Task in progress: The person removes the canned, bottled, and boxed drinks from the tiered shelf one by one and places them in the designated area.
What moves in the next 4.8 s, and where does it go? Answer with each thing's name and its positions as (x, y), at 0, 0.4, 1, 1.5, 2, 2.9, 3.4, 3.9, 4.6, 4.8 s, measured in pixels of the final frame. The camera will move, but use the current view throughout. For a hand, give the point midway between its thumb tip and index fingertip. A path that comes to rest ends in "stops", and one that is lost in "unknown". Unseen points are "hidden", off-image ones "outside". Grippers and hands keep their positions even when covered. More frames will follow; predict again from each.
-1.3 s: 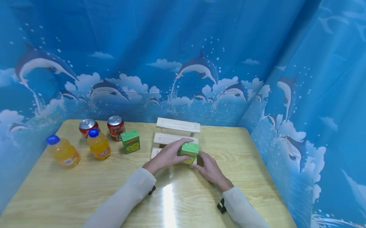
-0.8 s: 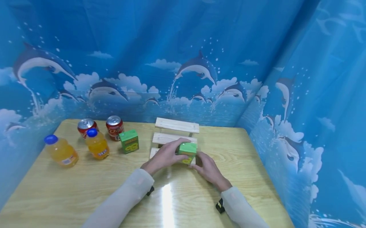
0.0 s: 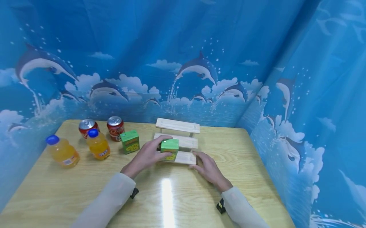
green drink carton: (169, 149) (160, 149) (148, 149) (136, 151) (122, 155) (96, 161) (84, 165) (77, 169) (73, 171) (73, 171)
left hand: (172, 146) (162, 146) (150, 145) (138, 147) (125, 149) (96, 154) (85, 157) (76, 161) (72, 165) (72, 165)

